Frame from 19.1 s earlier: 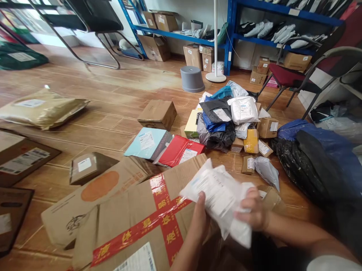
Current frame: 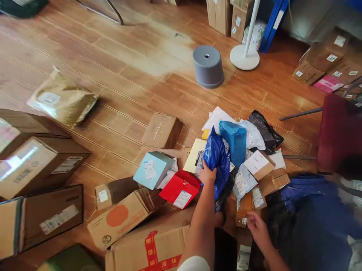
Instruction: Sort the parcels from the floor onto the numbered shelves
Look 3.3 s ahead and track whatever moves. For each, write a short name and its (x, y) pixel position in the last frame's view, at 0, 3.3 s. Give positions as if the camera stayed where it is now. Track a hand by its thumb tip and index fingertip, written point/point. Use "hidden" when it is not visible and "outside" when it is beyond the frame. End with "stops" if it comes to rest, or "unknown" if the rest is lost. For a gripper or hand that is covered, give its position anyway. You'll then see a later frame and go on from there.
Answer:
dark blue plastic mailer: (217, 158) (166, 236)
small brown labeled box: (244, 213) outside
left hand: (214, 168)/(203, 162) outside
right hand: (246, 219)/(245, 215) (166, 263)/(175, 229)

